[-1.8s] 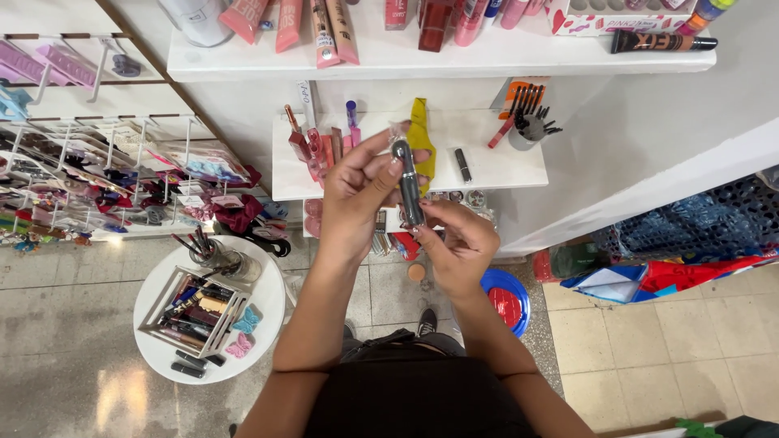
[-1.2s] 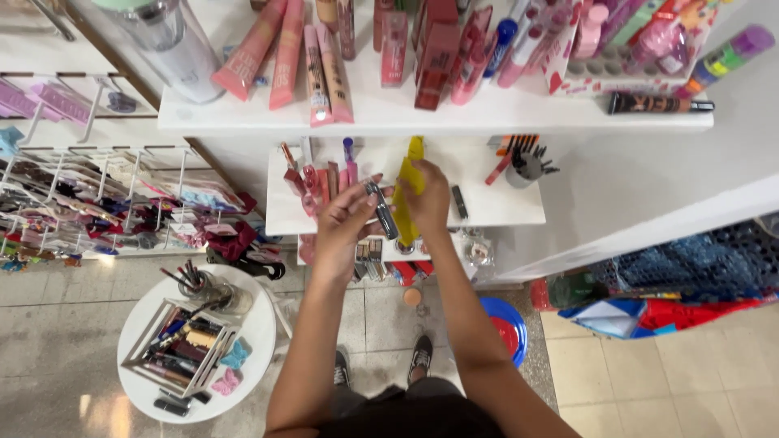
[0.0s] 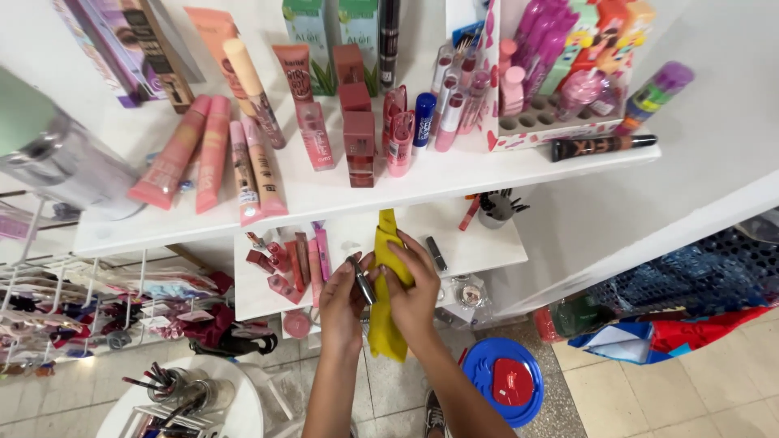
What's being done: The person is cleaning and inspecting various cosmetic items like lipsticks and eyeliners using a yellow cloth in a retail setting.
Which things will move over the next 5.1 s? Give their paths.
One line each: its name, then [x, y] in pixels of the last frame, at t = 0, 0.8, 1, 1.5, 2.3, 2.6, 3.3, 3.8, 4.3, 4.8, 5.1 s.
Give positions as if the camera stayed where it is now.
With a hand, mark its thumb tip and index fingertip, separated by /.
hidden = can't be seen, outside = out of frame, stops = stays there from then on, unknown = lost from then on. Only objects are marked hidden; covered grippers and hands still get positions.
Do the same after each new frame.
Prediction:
black cosmetic tube in clear wrapper: [362, 281] [347, 351] [340, 387] outside outside [312, 403] outside outside outside outside outside
yellow cloth: [388, 287] hidden hidden hidden outside hidden hidden outside outside outside outside
left hand: [351, 265]/[360, 256] outside/[321, 397] outside outside outside/[290, 425] outside/[290, 403] outside/[272, 427] outside outside outside outside/[252, 405]
right hand: [387, 265]/[389, 240] outside outside outside outside outside outside outside/[331, 403] outside/[351, 404] outside/[375, 390] outside/[340, 405]

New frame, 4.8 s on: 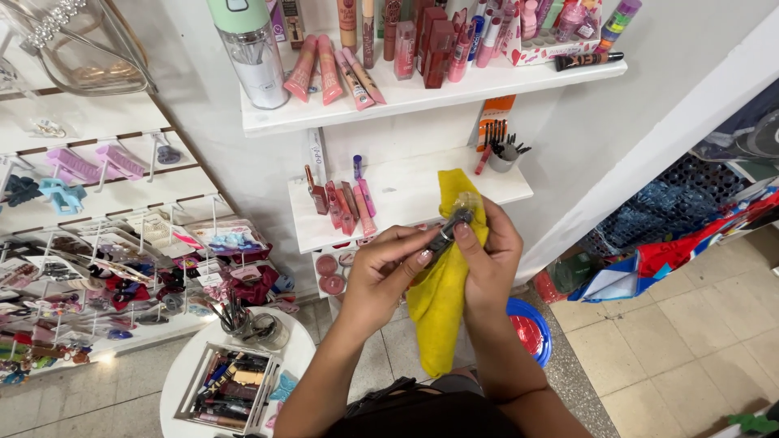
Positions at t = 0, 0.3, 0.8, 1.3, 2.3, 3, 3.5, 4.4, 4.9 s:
black cosmetic tube in clear wrapper: [446, 235] [434, 228] [460, 230] [460, 236] [443, 233] [446, 235] [444, 240] [459, 245] [454, 246]
yellow cloth: [443, 280] [423, 291] [447, 282] [446, 287] [437, 261] [450, 318] [460, 318] [445, 324] [447, 319]
left hand: [429, 254]/[433, 228] [424, 248]/[393, 205] [421, 249]/[442, 230] [446, 274]/[446, 237] [421, 261]/[426, 242] [428, 261]/[426, 236] [417, 258]/[422, 239] [432, 260]/[441, 259] [423, 260]/[422, 238]
right hand: [460, 224]/[471, 196] [433, 242]/[445, 215] [483, 217]/[489, 196] [486, 223]/[498, 205] [426, 314]/[418, 255] [458, 239]/[462, 208] [465, 237]/[450, 218] [448, 252]/[438, 230] [444, 252]/[441, 228]

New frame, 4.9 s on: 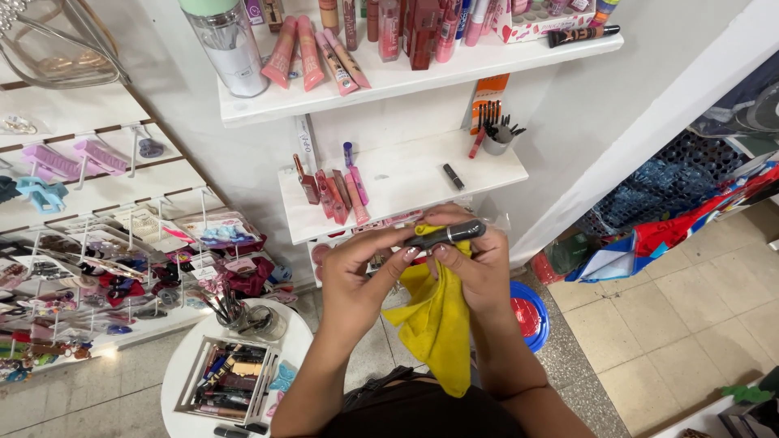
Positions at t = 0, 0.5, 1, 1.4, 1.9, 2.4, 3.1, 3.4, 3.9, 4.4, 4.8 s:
black cosmetic tube in clear wrapper: [444, 236] [431, 217] [427, 218] [441, 218] [414, 200] [425, 209] [413, 207] [427, 214] [421, 208] [425, 212] [421, 222]
yellow cloth: [438, 310] [426, 263] [428, 256] [432, 251] [407, 247] [423, 239] [449, 221] [419, 242] [424, 241] [429, 231] [431, 232]
left hand: [412, 252]/[411, 229] [403, 241]/[398, 221] [401, 250]/[398, 225] [408, 249]/[408, 225] [386, 223]/[391, 208] [397, 228]/[408, 214] [386, 228]/[390, 208] [405, 235]/[405, 209] [400, 232]/[395, 208] [397, 231]/[407, 210] [387, 237]/[404, 222]
right hand: [434, 243]/[430, 218] [440, 254]/[454, 255] [425, 245]/[423, 255] [424, 237]/[420, 246] [403, 233]/[395, 215] [422, 233]/[422, 215] [493, 185]/[496, 157] [411, 239]/[409, 235] [435, 221]/[430, 207] [426, 215]/[420, 212] [431, 217]/[428, 219]

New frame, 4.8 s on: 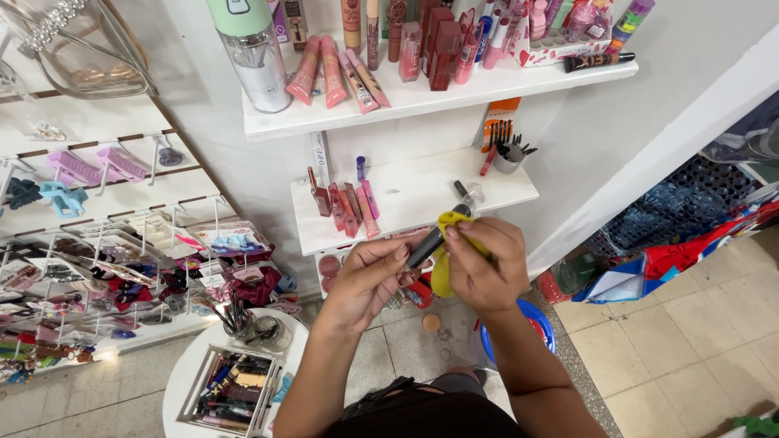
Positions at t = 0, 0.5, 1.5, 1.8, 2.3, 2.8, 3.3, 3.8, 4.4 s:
black cosmetic tube in clear wrapper: [437, 237] [428, 231] [440, 235] [445, 253] [461, 257] [447, 226] [464, 238] [469, 248] [500, 246]
yellow cloth: [448, 248] [436, 250] [432, 266] [457, 281] [466, 292] [449, 334] [465, 324] [470, 325] [488, 326]
left hand: [403, 251]/[420, 237] [401, 249]/[419, 231] [417, 266]/[429, 240] [423, 276]/[437, 252] [444, 288]/[456, 257] [433, 253]/[432, 221] [445, 261]/[452, 238] [447, 268]/[456, 248] [483, 265]/[490, 234]
right hand: [448, 233]/[446, 234] [427, 261]/[426, 262] [422, 324]/[419, 281] [460, 254]/[455, 252] [481, 249]/[478, 246] [459, 243]/[452, 234] [476, 240]/[472, 232] [490, 251]/[488, 233] [516, 255]/[514, 233]

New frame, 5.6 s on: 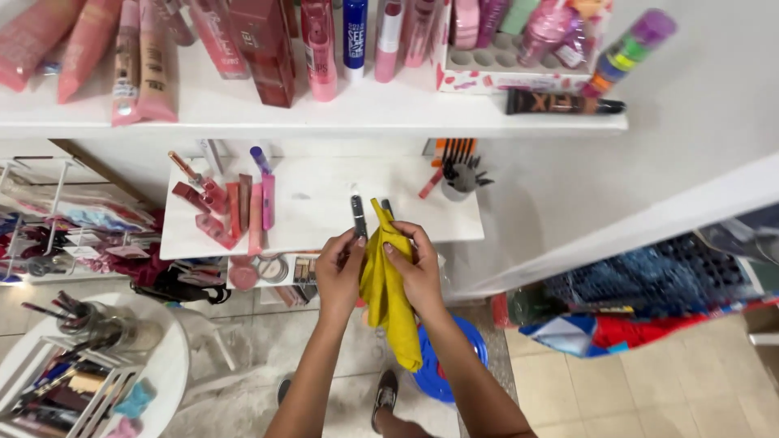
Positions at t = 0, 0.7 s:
black cosmetic tube in clear wrapper: [359, 218] [333, 207]
yellow cloth: [388, 286] [360, 212]
left hand: [360, 240]/[359, 229] [336, 225]/[329, 213]
right hand: [384, 245]/[392, 225] [359, 186]/[374, 159]

